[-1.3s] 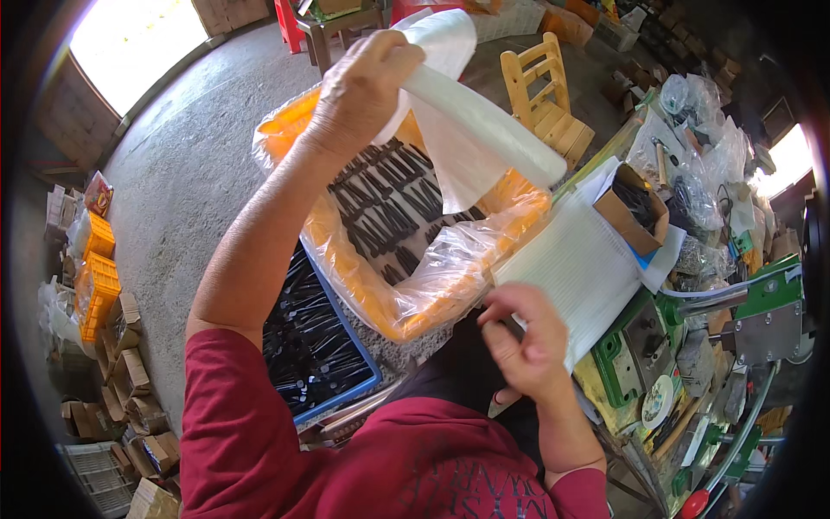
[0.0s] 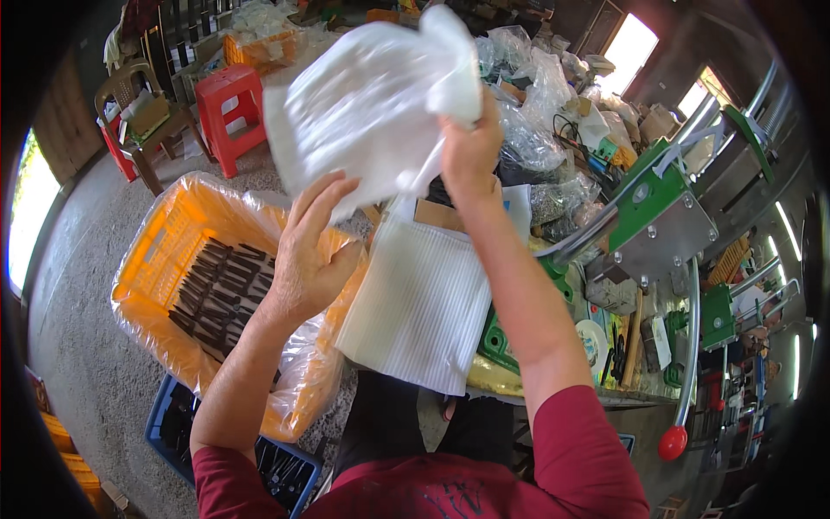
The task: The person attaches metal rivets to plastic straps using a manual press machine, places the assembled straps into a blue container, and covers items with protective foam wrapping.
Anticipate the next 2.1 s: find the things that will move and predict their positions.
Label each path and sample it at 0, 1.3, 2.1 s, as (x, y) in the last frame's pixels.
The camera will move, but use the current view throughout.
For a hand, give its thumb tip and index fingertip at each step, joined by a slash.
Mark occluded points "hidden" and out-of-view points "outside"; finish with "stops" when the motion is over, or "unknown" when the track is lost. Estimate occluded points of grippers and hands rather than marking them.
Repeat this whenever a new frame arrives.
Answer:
white foam wrapping sheet: (373, 110) (459, 155) (461, 157)
left hand: (345, 245)/(351, 180) (358, 307)/(374, 272) (358, 309)/(375, 274)
right hand: (444, 114)/(455, 83) (493, 163)/(480, 151) (479, 160)/(483, 161)

